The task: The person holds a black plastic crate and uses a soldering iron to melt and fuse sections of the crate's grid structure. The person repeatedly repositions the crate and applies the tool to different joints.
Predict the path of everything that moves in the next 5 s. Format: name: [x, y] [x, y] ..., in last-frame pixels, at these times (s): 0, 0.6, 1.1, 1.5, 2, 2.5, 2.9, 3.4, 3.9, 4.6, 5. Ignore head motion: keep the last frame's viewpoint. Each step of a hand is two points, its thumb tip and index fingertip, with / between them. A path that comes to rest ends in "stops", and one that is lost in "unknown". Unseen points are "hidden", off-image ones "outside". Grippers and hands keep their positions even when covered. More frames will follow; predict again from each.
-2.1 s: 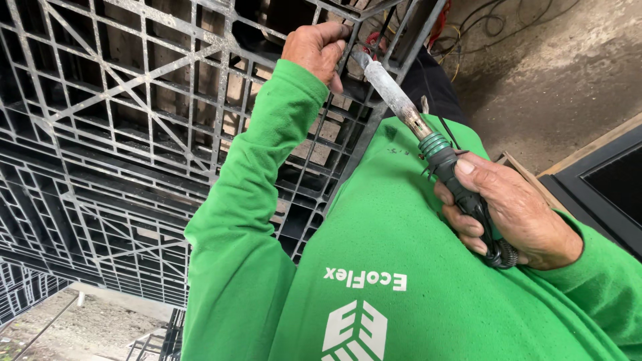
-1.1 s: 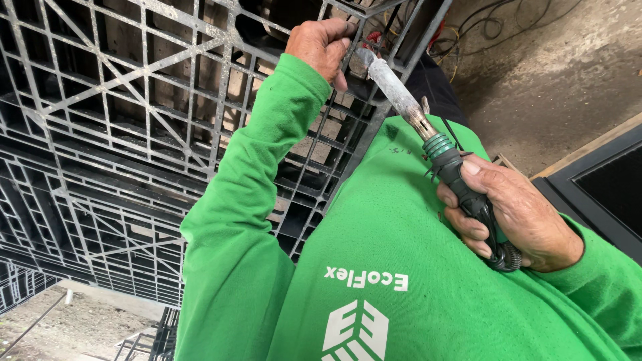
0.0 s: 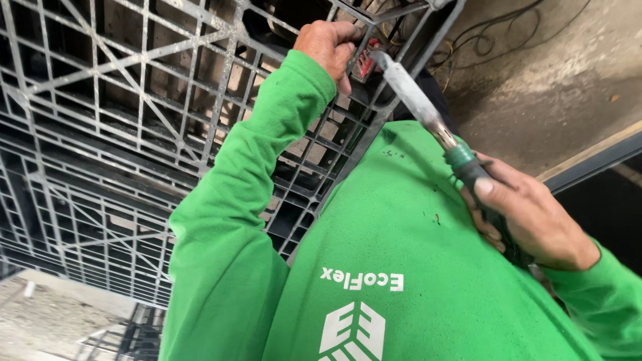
soldering iron with green handle: [451, 148] [447, 141] [448, 137] [454, 128] [452, 113] [454, 107] [482, 121] [468, 149] [462, 145] stops
black plastic grid crate: [160, 130] [165, 144] [167, 146] [170, 168] [189, 201] [208, 215] [203, 209] [195, 166] [185, 144] [185, 135] [182, 129]
left hand: [350, 42]/[362, 34] [347, 46]/[363, 45] [350, 47]/[365, 43] [342, 54]/[362, 49] [331, 68]/[352, 58] [330, 76]/[347, 60] [333, 71]/[350, 59] [350, 71]/[367, 51] [352, 55]/[371, 46] [354, 47]/[375, 34] [354, 45]/[377, 31]
right hand: [478, 184]/[462, 165] [464, 186]/[473, 139] [463, 182]/[469, 134] [472, 170]/[473, 125] [485, 148]/[466, 105] [495, 137]/[465, 95] [510, 159]/[490, 120] [498, 181]/[472, 159] [487, 182]/[464, 159] [488, 180]/[466, 149] [487, 175]/[460, 161]

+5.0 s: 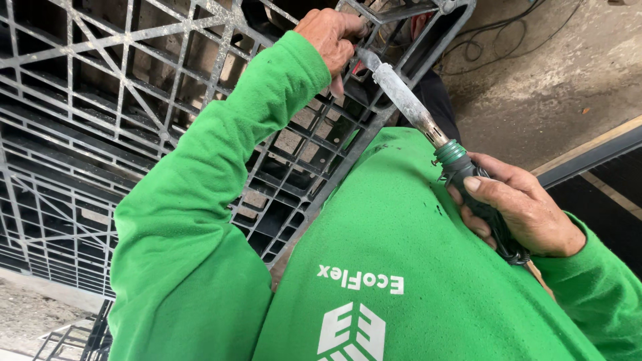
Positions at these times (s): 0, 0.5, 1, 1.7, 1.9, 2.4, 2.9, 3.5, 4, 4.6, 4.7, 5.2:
soldering iron with green handle: [446, 148] [465, 134] [453, 101] [461, 96] [463, 95] [465, 93] [465, 90] [461, 89] [462, 89] [456, 90] [458, 88] [479, 148]
black plastic grid crate: [155, 120] [157, 129] [162, 147] [168, 148] [167, 149] [169, 149] [171, 146] [172, 148] [176, 151] [177, 154] [178, 155] [171, 139]
left hand: [342, 43]/[366, 31] [344, 42]/[363, 34] [340, 45]/[359, 36] [344, 44]/[365, 32] [346, 45]/[366, 35] [347, 45]/[365, 33] [344, 48]/[366, 35] [342, 51]/[365, 38] [341, 55]/[367, 40] [336, 60]/[367, 43] [336, 62]/[366, 43] [342, 62]/[362, 49]
right hand: [469, 182]/[443, 166] [483, 187]/[492, 127] [503, 154]/[476, 97] [510, 143]/[489, 95] [514, 143]/[495, 94] [518, 139]/[496, 91] [520, 131]/[495, 85] [518, 131]/[491, 87] [519, 131]/[491, 86] [514, 130]/[483, 87] [517, 131]/[485, 87] [517, 184]/[500, 152]

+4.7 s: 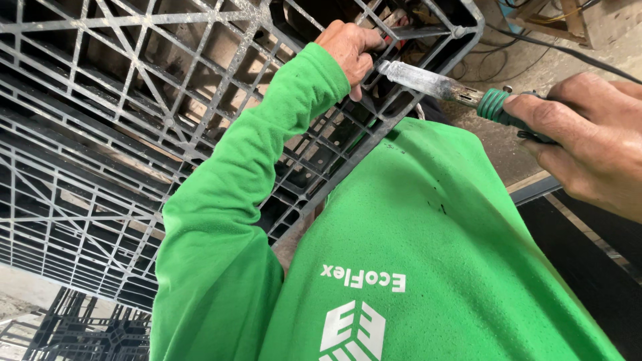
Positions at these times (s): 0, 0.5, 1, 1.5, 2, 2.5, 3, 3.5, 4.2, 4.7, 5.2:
soldering iron with green handle: [481, 101] [485, 161] [472, 158] [515, 128] [535, 103] [537, 52] outside outside [579, 104] [543, 99] [538, 94]
black plastic grid crate: [181, 135] [174, 117] [182, 117] [214, 141] [263, 173] [291, 184] [300, 183] [310, 180] [280, 165] [273, 159] [271, 164]
left hand: [357, 58]/[389, 43] [363, 59]/[383, 48] [365, 67]/[387, 56] [387, 122]/[392, 102] [424, 118]/[419, 95] [430, 106]/[418, 84] [430, 99]/[412, 76] [430, 96]/[414, 72] [391, 61]/[384, 47] [392, 38]/[392, 22] [392, 35]/[390, 16]
right hand: [532, 149]/[511, 103] [518, 199]/[504, 166] [498, 191]/[486, 162] [549, 187]/[545, 127] [608, 141]/[568, 93] outside/[572, 40] outside outside outside/[620, 91] [590, 147]/[569, 91] [590, 144]/[568, 83]

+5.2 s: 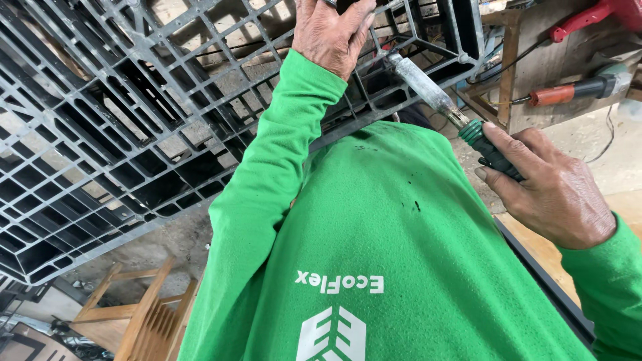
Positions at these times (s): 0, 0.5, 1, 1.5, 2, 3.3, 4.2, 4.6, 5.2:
soldering iron with green handle: [464, 126] [468, 130] [469, 132] [465, 133] [456, 152] [447, 152] [471, 123] [479, 114] [478, 118]
black plastic grid crate: [186, 105] [188, 99] [186, 93] [133, 34] [144, 42] [152, 37] [149, 54] [150, 54] [158, 55]
left hand: [364, 20]/outside [366, 21]/[370, 4] [367, 20]/[371, 2] [372, 17]/[374, 7] [368, 21]/[373, 10] [370, 24]/[374, 16] [373, 23]/[374, 12] [375, 21]/[375, 12] [369, 17]/outside
right hand: [487, 180]/[488, 124] [491, 185]/[494, 132] [492, 188]/[497, 136] [472, 187]/[486, 132] [478, 189]/[462, 157] [477, 179]/[456, 153] [495, 169]/[488, 125] [510, 157]/[497, 115] [505, 171]/[498, 126]

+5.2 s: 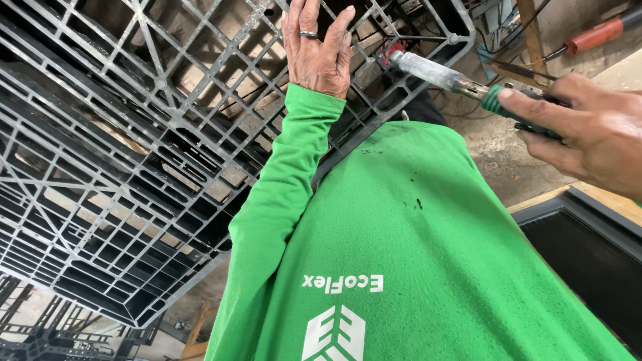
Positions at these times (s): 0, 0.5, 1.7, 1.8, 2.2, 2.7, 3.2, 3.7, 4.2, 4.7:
soldering iron with green handle: [483, 94] [469, 93] [479, 134] [466, 138] [461, 135] [472, 113] [486, 102] [458, 110] [472, 126] [472, 114]
black plastic grid crate: [181, 125] [177, 130] [171, 118] [170, 118] [173, 118] [175, 124] [176, 125] [168, 125] [168, 117] [177, 114]
right hand: [530, 142]/[507, 98] [510, 142]/[489, 92] [504, 167]/[490, 132] [499, 166]/[480, 137] [496, 159]/[471, 133] [507, 168]/[491, 119] [526, 152]/[506, 108] [489, 162]/[478, 110] [497, 178]/[494, 129] [499, 168]/[489, 122]

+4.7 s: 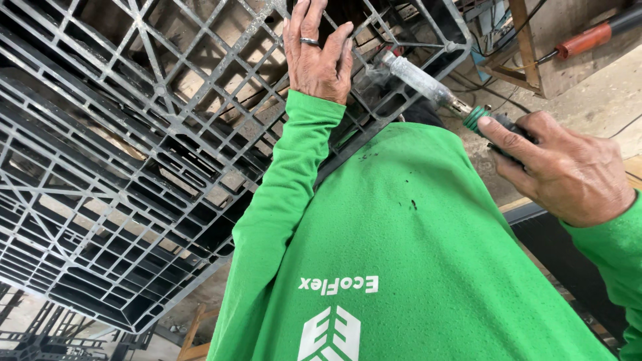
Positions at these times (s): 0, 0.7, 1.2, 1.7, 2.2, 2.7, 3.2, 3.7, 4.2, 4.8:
soldering iron with green handle: [469, 114] [540, 26] [511, 11] outside [482, 13] [385, 118] [320, 140] [290, 111] [293, 107] [284, 111]
black plastic grid crate: [181, 125] [221, 135] [250, 162] [271, 167] [286, 152] [241, 156] [201, 176] [209, 160] [257, 153] [282, 148]
left hand: [347, 42]/[348, 27] [365, 73]/[359, 68] [375, 83]/[366, 80] [388, 65]/[383, 69] [395, 100]/[381, 95] [317, 184]/[299, 181] [273, 205]/[256, 200] [280, 197]/[264, 193] [277, 195]/[261, 193] [287, 236]/[259, 260]
right hand: [499, 166]/[487, 121] [549, 87]/[520, 49] [536, 60]/[523, 43] [547, 32]/[535, 23] [516, 57]/[496, 44] [411, 155]/[391, 130] [338, 172]/[332, 158] [314, 148]/[311, 136] [313, 137]/[309, 121] [303, 138]/[301, 120]

